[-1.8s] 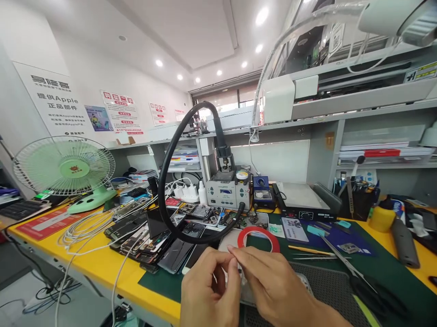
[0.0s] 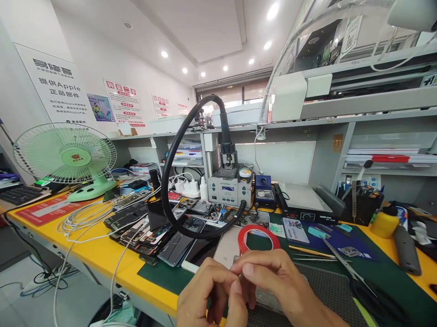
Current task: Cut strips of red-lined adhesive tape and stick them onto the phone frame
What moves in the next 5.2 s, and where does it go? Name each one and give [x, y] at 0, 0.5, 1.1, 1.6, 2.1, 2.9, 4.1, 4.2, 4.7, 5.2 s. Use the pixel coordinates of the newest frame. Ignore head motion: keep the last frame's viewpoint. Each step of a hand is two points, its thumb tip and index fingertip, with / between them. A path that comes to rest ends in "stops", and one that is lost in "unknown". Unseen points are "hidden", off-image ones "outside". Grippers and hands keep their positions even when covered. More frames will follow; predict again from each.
silver phone frame: [272, 298] [272, 298] [272, 298] [272, 298] [272, 298] [267, 291] [280, 288] [281, 287] [285, 285] [286, 284]
tiny phone flex component: [238, 265] hidden hidden hidden hidden hidden [279, 270] [279, 270] [280, 271] hidden
right hand: [243, 261]/[228, 279] [251, 240]/[233, 255] [285, 225]/[280, 223] [306, 232]/[333, 257] [306, 236]/[335, 261] [285, 279]/[277, 279] [287, 277]/[287, 284] [288, 276]/[289, 284] [284, 272]/[286, 283] [292, 247]/[300, 261]

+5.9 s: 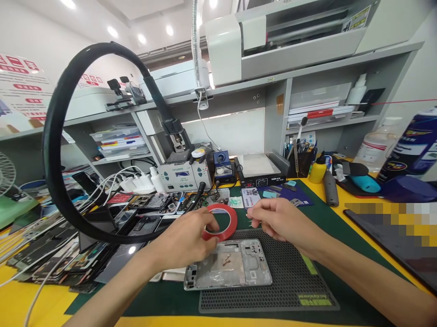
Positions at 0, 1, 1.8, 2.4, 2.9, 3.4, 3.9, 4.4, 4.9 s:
red adhesive tape roll: [220, 222] [228, 204] [238, 203] [244, 204] [240, 204] [224, 201] [224, 201] [224, 202] [227, 198]
left hand: [213, 238]/[215, 241] [229, 232]/[233, 232] [247, 230]/[251, 229] [244, 236]/[254, 229] [253, 229]/[257, 229] [242, 217]/[241, 220] [238, 222]/[237, 224] [240, 221]/[236, 225] [242, 216]/[240, 218]
right hand: [247, 211]/[254, 224] [248, 201]/[244, 210] [254, 198]/[248, 212] [262, 185]/[256, 203] [252, 197]/[249, 209] [253, 209]/[244, 198] [251, 211]/[243, 209] [248, 212]/[241, 203] [252, 212]/[248, 205]

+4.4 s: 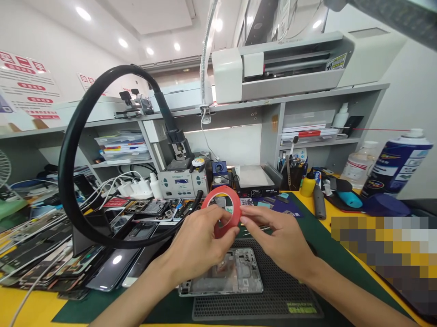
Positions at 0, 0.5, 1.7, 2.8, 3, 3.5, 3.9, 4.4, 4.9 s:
red adhesive tape roll: [221, 211] [225, 207] [253, 197] [255, 216] [255, 216] [253, 219] [251, 222] [251, 223] [246, 212]
left hand: [235, 229]/[232, 233] [237, 224]/[236, 226] [237, 215]/[240, 216] [233, 213]/[230, 223] [236, 207]/[233, 217] [244, 212]/[241, 223] [245, 222]/[245, 228] [246, 228]/[242, 234] [227, 202]/[229, 208]
right hand: [243, 220]/[237, 211] [246, 221]/[243, 214] [245, 215]/[243, 211] [253, 206]/[261, 216] [249, 210]/[247, 212] [249, 214]/[261, 232] [246, 221]/[252, 233] [243, 224]/[241, 233] [257, 215]/[247, 233]

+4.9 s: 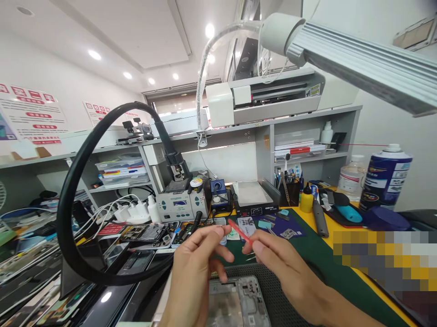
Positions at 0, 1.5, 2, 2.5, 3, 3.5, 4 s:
red adhesive tape roll: [244, 236] [249, 252] [250, 259] [253, 259] [260, 256] [261, 259] [258, 265]
left hand: [225, 227]/[228, 232] [237, 230]/[237, 238] [233, 226]/[233, 233] [232, 227]/[236, 239] [248, 238]/[248, 243] [240, 232]/[239, 246] [243, 236]/[243, 243]
right hand: [255, 240]/[247, 259] [248, 240]/[243, 238] [242, 239]/[235, 250] [244, 239]/[242, 252] [246, 234]/[246, 240] [246, 234]/[244, 246] [243, 244]/[249, 258]

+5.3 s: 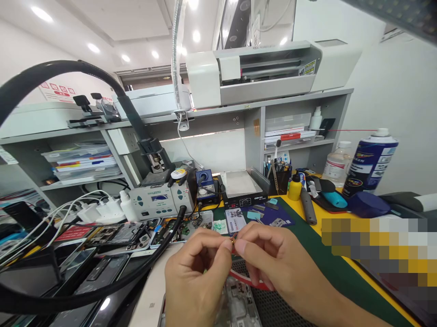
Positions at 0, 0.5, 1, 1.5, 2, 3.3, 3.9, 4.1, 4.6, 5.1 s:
left hand: [231, 244]/[235, 253] [229, 244]/[234, 255] [230, 246]/[235, 255] [229, 244]/[235, 255] [228, 243]/[235, 253] [229, 245]/[234, 253] [228, 246]/[233, 254] [223, 243]/[228, 251] [221, 235]/[222, 246] [220, 236]/[223, 245]
right hand: [235, 240]/[241, 264] [235, 240]/[239, 263] [234, 240]/[242, 265] [235, 240]/[244, 266] [235, 240]/[243, 267] [237, 245]/[241, 268] [236, 244]/[242, 268] [241, 242]/[240, 263] [250, 242]/[241, 257] [246, 244]/[240, 257]

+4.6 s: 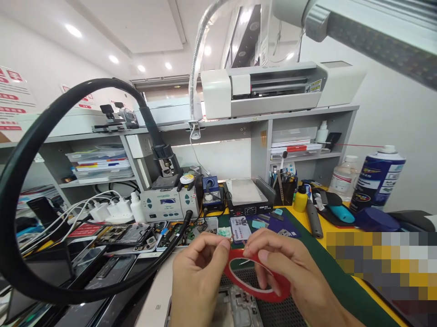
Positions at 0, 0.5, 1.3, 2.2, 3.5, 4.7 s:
red adhesive tape roll: [257, 274] [255, 274] [255, 282] [256, 282] [263, 261] [268, 251]
left hand: [230, 240]/[231, 251] [229, 241]/[232, 251] [234, 249]/[239, 259] [236, 251]/[241, 256] [205, 274]/[212, 283] [268, 237]/[262, 244]
right hand: [258, 249]/[249, 263] [254, 251]/[248, 264] [243, 251]/[243, 271] [242, 251]/[246, 272] [259, 231]/[253, 241] [266, 227]/[246, 221]

